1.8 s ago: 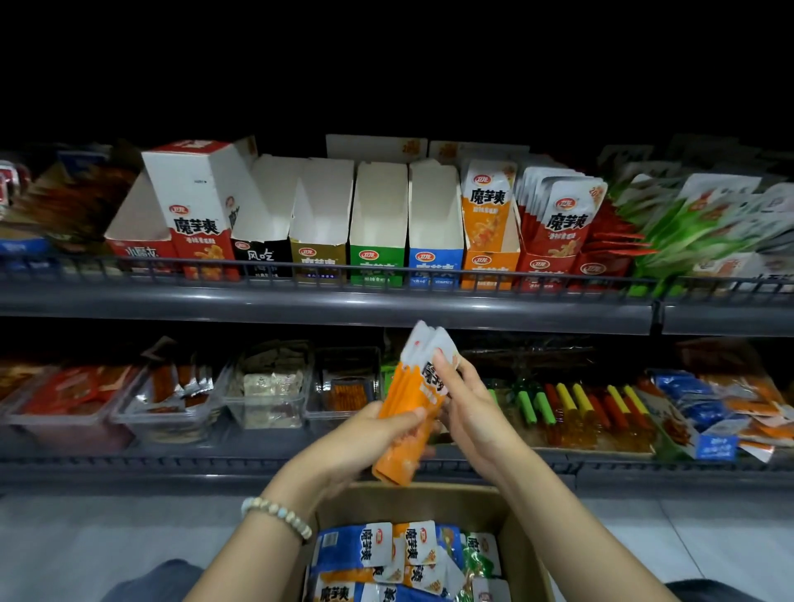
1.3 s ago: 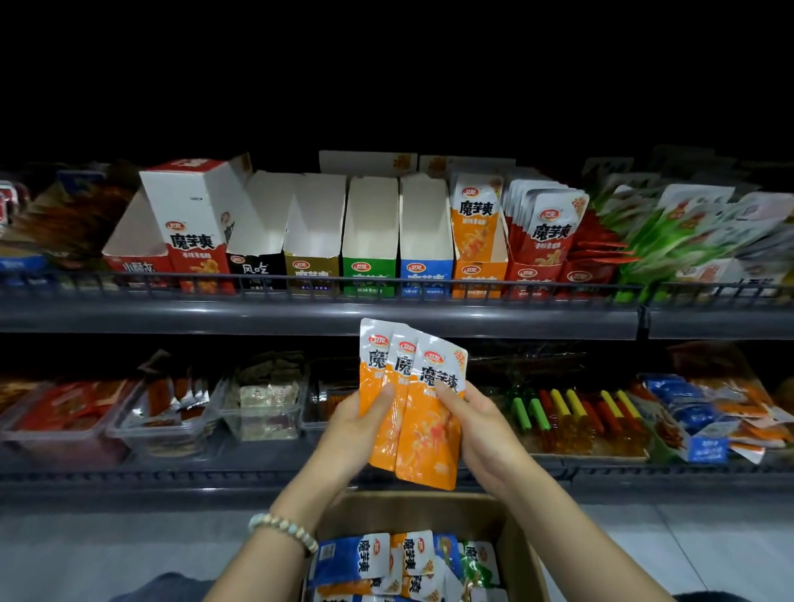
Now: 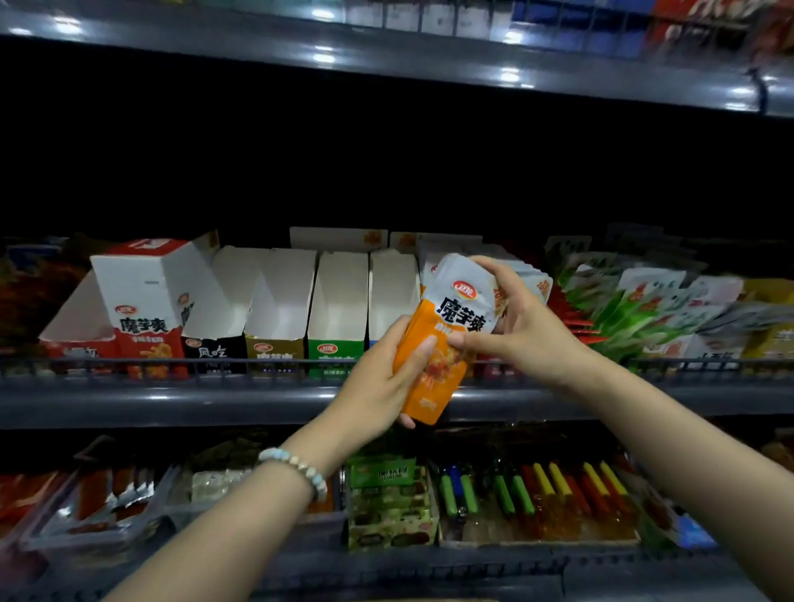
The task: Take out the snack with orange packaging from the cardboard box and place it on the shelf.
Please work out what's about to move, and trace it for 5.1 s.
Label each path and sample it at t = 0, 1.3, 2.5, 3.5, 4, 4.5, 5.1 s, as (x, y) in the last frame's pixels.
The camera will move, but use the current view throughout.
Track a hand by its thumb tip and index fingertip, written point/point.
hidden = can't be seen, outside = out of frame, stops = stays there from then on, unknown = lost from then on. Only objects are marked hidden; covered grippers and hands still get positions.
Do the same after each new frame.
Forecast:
bunch of orange snack packets: (447, 338) (446, 308) hidden hidden hidden hidden (444, 297)
left hand: (438, 336)/(443, 321) (400, 320)/(365, 280) outside outside outside outside outside
right hand: (451, 338)/(458, 262) (445, 282)/(442, 245) outside outside outside outside (433, 590)/(429, 582)

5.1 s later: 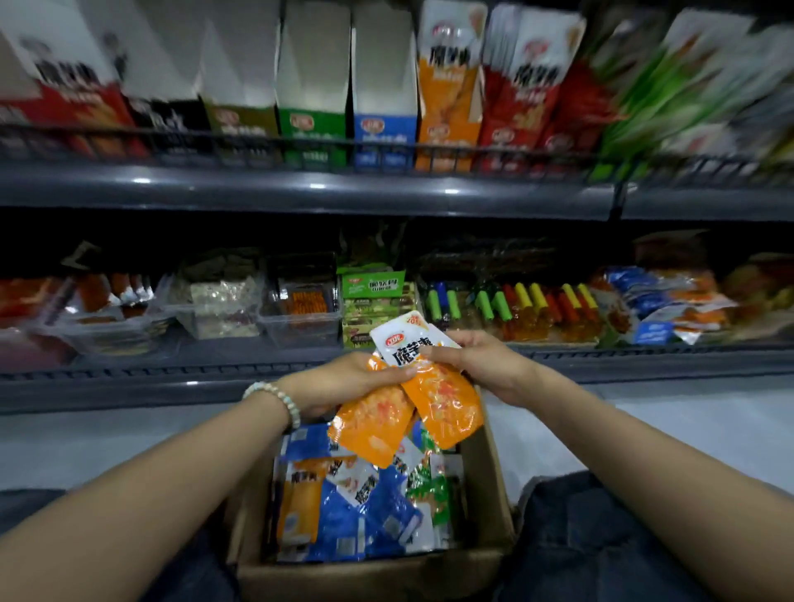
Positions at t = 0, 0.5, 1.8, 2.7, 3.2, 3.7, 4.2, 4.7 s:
bunch of orange snack packets: (407, 391) (387, 311) (406, 298) (459, 76) (472, 24) (446, 87) stops
left hand: (417, 374)/(415, 379) (352, 288)/(362, 288) (403, 309)/(401, 277) (445, 97)/(443, 63) (422, 49)/outside (417, 104)/(372, 28) (400, 97)/(364, 26) (336, 319)/(310, 285)
right hand: (417, 351)/(414, 350) (432, 291)/(418, 298) (405, 283)/(463, 214) (468, 76)/outside (482, 17)/outside (445, 73)/outside (447, 41)/outside (385, 275)/(385, 219)

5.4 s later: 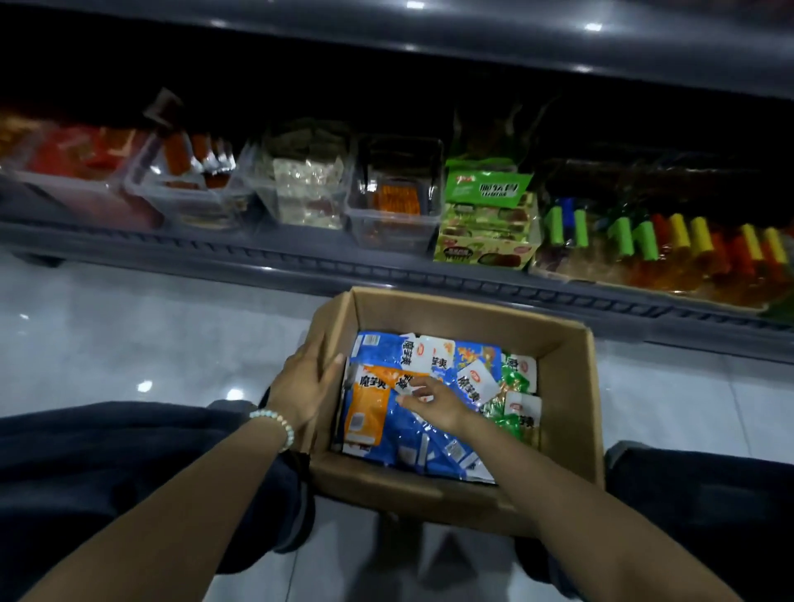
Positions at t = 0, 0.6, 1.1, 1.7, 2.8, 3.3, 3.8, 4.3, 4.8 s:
bunch of orange snack packets: (371, 402) (374, 384) (384, 380) (405, 399) (377, 379) (375, 387) (437, 391) outside hidden
single blue snack packet: (392, 351) (392, 351) (402, 345) (377, 401) (368, 402) stops
left hand: (345, 349)/(332, 328) (342, 347)/(323, 323) (342, 347)/(325, 324) (342, 347)/(327, 327) (341, 348)/(330, 325) (342, 348)/(330, 325) (366, 344)/(336, 320) (606, 279)/(590, 281) (535, 148)/(525, 164)
right hand: (399, 397)/(410, 386) (414, 373)/(426, 374) (429, 361)/(429, 366) (405, 374)/(405, 378) (371, 366)/(382, 358) (369, 365)/(371, 378) (456, 376)/(454, 368) (622, 204)/(614, 178) (560, 207)/(553, 224)

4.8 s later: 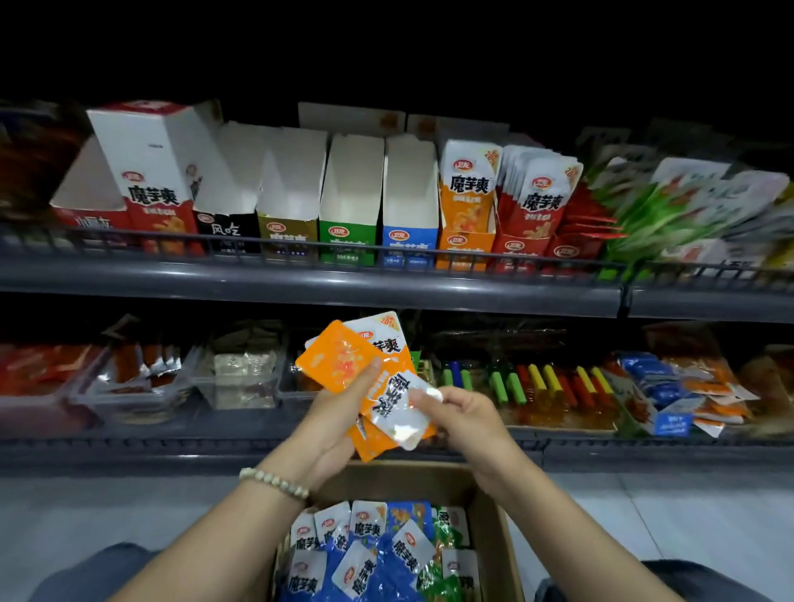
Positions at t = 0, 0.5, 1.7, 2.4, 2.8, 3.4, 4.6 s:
bunch of orange snack packets: (371, 384) (415, 424) (410, 410) (406, 406) (414, 379) (477, 206) (470, 203)
left hand: (388, 365)/(390, 368) (404, 379)/(414, 389) (384, 359)/(413, 378) (413, 389)/(407, 375) (418, 374)/(409, 336) (462, 190)/(446, 155) (429, 217)/(414, 169)
right hand: (407, 398)/(409, 407) (448, 369)/(449, 371) (421, 381)/(419, 380) (417, 372)/(409, 359) (417, 346)/(449, 278) (488, 192)/(500, 112) (481, 159)/(492, 92)

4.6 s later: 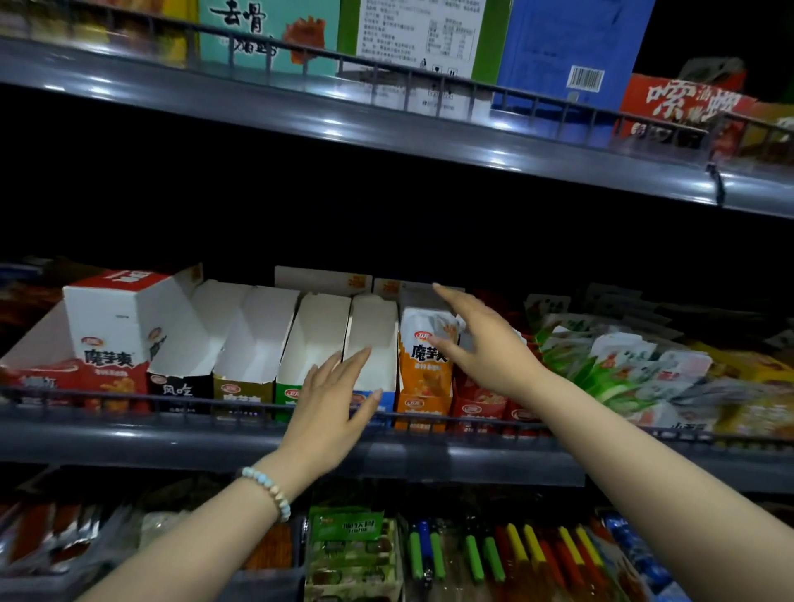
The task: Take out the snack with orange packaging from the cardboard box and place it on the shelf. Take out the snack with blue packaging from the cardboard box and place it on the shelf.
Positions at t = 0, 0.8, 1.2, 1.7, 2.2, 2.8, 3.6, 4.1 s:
left hand: (382, 385)/(370, 337) outside outside outside outside outside (273, 566)/(308, 577) (309, 573)/(328, 586)
right hand: (430, 334)/(438, 279) outside outside outside outside outside (354, 593)/(335, 571) outside/(345, 565)

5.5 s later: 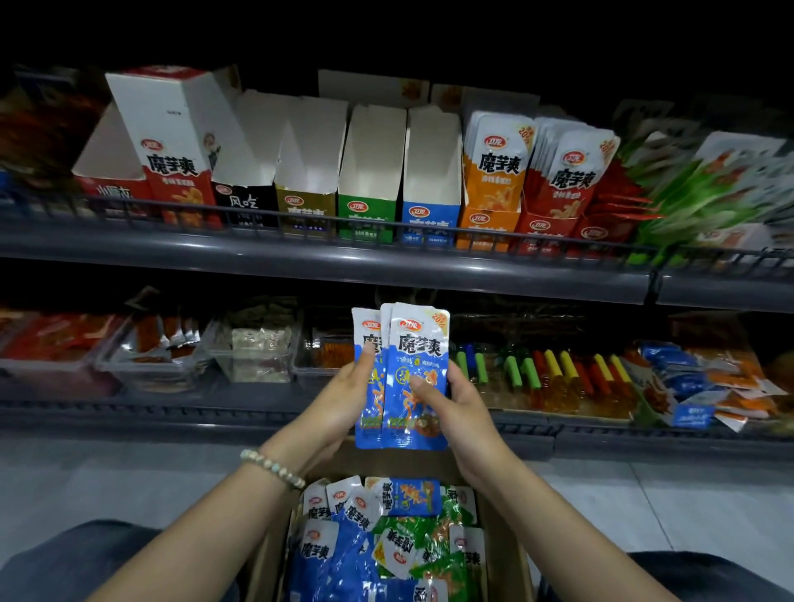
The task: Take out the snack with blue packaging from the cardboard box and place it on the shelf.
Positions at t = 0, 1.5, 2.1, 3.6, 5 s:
bunch of blue snack packets: (402, 376) (417, 100) (457, 98) (428, 135) hidden
left hand: (375, 343)/(404, 362) (414, 55)/(415, 20) (396, 119)/(386, 106) (412, 200)/(395, 161) (355, 542)/(333, 518)
right hand: (410, 378)/(409, 358) (427, 77)/(423, 23) (469, 90)/(468, 72) (459, 164)/(449, 109) (425, 488)/(443, 487)

